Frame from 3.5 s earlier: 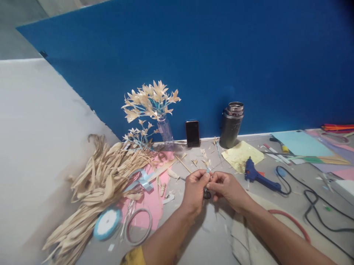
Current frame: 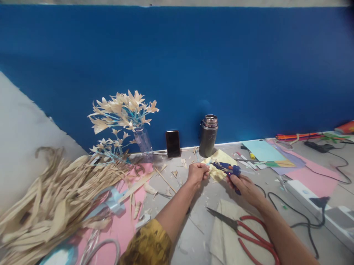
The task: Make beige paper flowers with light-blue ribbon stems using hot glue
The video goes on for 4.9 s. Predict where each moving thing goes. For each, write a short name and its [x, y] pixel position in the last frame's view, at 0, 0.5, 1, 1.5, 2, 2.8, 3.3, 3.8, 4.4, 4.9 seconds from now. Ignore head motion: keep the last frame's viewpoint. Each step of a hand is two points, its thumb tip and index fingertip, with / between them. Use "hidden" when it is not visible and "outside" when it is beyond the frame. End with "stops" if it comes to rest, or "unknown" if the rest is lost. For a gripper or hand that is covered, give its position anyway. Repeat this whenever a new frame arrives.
beige paper flower with light-blue ribbon stem: [207, 163] [206, 161] [216, 160] [225, 168] [228, 166] [231, 169] [227, 164] [226, 163] [226, 164] [205, 179]
blue hot glue gun: [230, 171] [231, 173] [229, 178] stops
left hand: [213, 164]/[208, 169] [210, 161]/[205, 165] [220, 164]/[214, 165] [227, 174]/[225, 173] [229, 170]/[226, 175] [235, 174]/[229, 176] [231, 169]/[224, 172] [231, 167]/[224, 171] [231, 169]/[223, 171] [205, 184]/[201, 186]
right hand: [230, 175]/[229, 187] [231, 178]/[231, 182] [228, 167]/[225, 170] [230, 166]/[226, 165] [232, 162]/[234, 168] [235, 163]/[235, 168] [230, 165]/[233, 174] [239, 162]/[236, 164] [240, 164]/[245, 175] [229, 181]/[228, 185]

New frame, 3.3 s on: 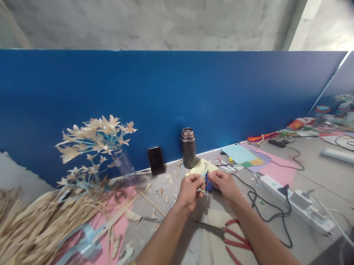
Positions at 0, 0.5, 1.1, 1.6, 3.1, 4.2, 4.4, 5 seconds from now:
beige paper flower with light-blue ribbon stem: [205, 173] [203, 172] [203, 173] [184, 191] [156, 221] [122, 212] [123, 215] [168, 233]
left hand: [207, 177]/[203, 181] [206, 175]/[203, 180] [207, 177]/[202, 180] [184, 197]/[181, 200] [157, 226]/[156, 234] [129, 223]/[124, 229] [127, 230]/[123, 235] [168, 254]/[171, 245]
right hand: [208, 173]/[212, 182] [214, 169]/[213, 171] [215, 171]/[221, 180] [203, 188]/[205, 193] [164, 246]/[163, 260] [180, 258]/[174, 255] [198, 226]/[196, 221] [165, 239]/[173, 251]

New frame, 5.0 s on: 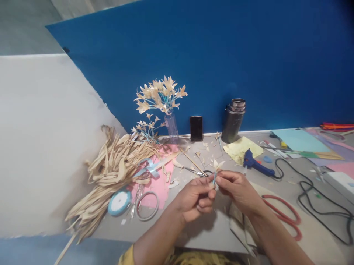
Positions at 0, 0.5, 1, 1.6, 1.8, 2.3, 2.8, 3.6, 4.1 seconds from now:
beige paper flower with light-blue ribbon stem: [215, 176] [218, 175] [221, 178] [217, 166] [221, 166] [213, 163] [215, 166] [206, 160] [212, 166]
large red-handled scissors: [264, 204] [264, 204] [264, 204] [264, 204] [264, 204] [264, 204] [259, 202] [241, 199] [236, 193]
left hand: [217, 187]/[216, 184] [217, 183]/[211, 187] [219, 185]/[214, 189] [212, 174]/[213, 176] [213, 173]/[216, 177] [215, 170]/[210, 175] [212, 171]/[209, 174] [208, 165]/[204, 169] [215, 170]/[210, 173]
right hand: [214, 178]/[217, 188] [219, 177]/[219, 182] [221, 180]/[218, 182] [225, 173]/[220, 175] [221, 173]/[221, 176] [218, 189]/[216, 193] [274, 216]/[267, 207] [244, 205]/[238, 207] [241, 195]/[238, 212]

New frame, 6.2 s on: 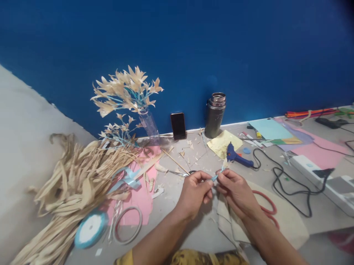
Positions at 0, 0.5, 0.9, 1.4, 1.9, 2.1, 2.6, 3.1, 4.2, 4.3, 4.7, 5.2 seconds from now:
beige paper flower with light-blue ribbon stem: [220, 172] [221, 164] [224, 159] [212, 140] [213, 142] [212, 142] [215, 144] [216, 143] [217, 143] [217, 143] [217, 143] [221, 139]
blue hot glue gun: [236, 157] [236, 157] [236, 157] [234, 155] [255, 143] [254, 143] [238, 150] [237, 150] [236, 150] [236, 150] [236, 149] [235, 153]
left hand: [215, 181]/[212, 182] [211, 163]/[214, 169] [220, 165]/[214, 166] [216, 144]/[211, 145] [213, 145]/[211, 145] [214, 144]/[211, 148] [216, 146]/[213, 148] [215, 148]/[214, 148] [216, 149]/[215, 149] [215, 149]/[214, 149] [215, 149]/[214, 149] [222, 144]/[217, 148]
right hand: [219, 174]/[221, 179] [221, 161]/[224, 168] [224, 158]/[225, 163] [238, 161]/[236, 155] [253, 146]/[246, 148] [255, 145]/[245, 150] [237, 153]/[233, 162] [236, 153]/[234, 163] [237, 153]/[240, 166] stops

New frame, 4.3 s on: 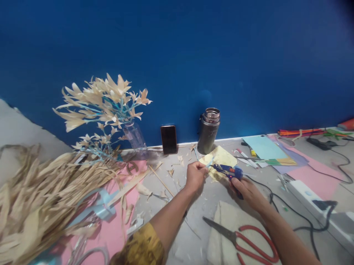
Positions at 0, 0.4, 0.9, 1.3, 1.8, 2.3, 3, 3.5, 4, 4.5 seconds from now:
beige paper flower with light-blue ribbon stem: [210, 163] [210, 163] [214, 160] [226, 167] [228, 178] [229, 175] [229, 184] stops
blue hot glue gun: [231, 174] [231, 173] [232, 179] [234, 186] stops
left hand: [208, 170]/[207, 170] [207, 170]/[207, 170] [216, 167]/[210, 170] [225, 177]/[219, 179] [230, 183]/[223, 187] [220, 186]/[221, 192] [227, 190]/[222, 192] [223, 191]/[227, 196] [224, 189]/[220, 192] [223, 194]/[220, 191]

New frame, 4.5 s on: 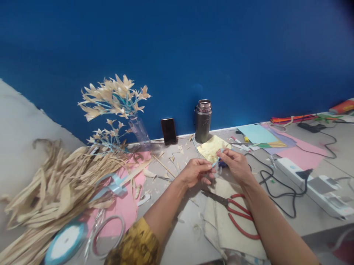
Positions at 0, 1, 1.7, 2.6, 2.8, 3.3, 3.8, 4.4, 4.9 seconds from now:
beige paper flower with light-blue ribbon stem: [217, 158] [194, 162] [203, 148] [207, 147] [207, 147] [207, 146] [216, 149] [218, 159] [214, 164]
blue hot glue gun: [222, 163] [222, 163] [225, 161] [224, 152] [223, 153] [226, 152] [220, 159] stops
left hand: [214, 166]/[212, 167] [192, 161]/[187, 162] [204, 151]/[201, 151] [207, 151]/[204, 153] [208, 150]/[204, 154] [207, 151]/[203, 154] [215, 153]/[211, 157] [213, 165]/[215, 167] [213, 167]/[211, 172]
right hand: [219, 153]/[222, 160] [239, 184]/[241, 189] [228, 164]/[228, 161] [227, 158]/[223, 168] [226, 160]/[222, 168] [227, 160]/[226, 164] [227, 151]/[224, 150] [218, 153]/[223, 161] [215, 160]/[217, 163]

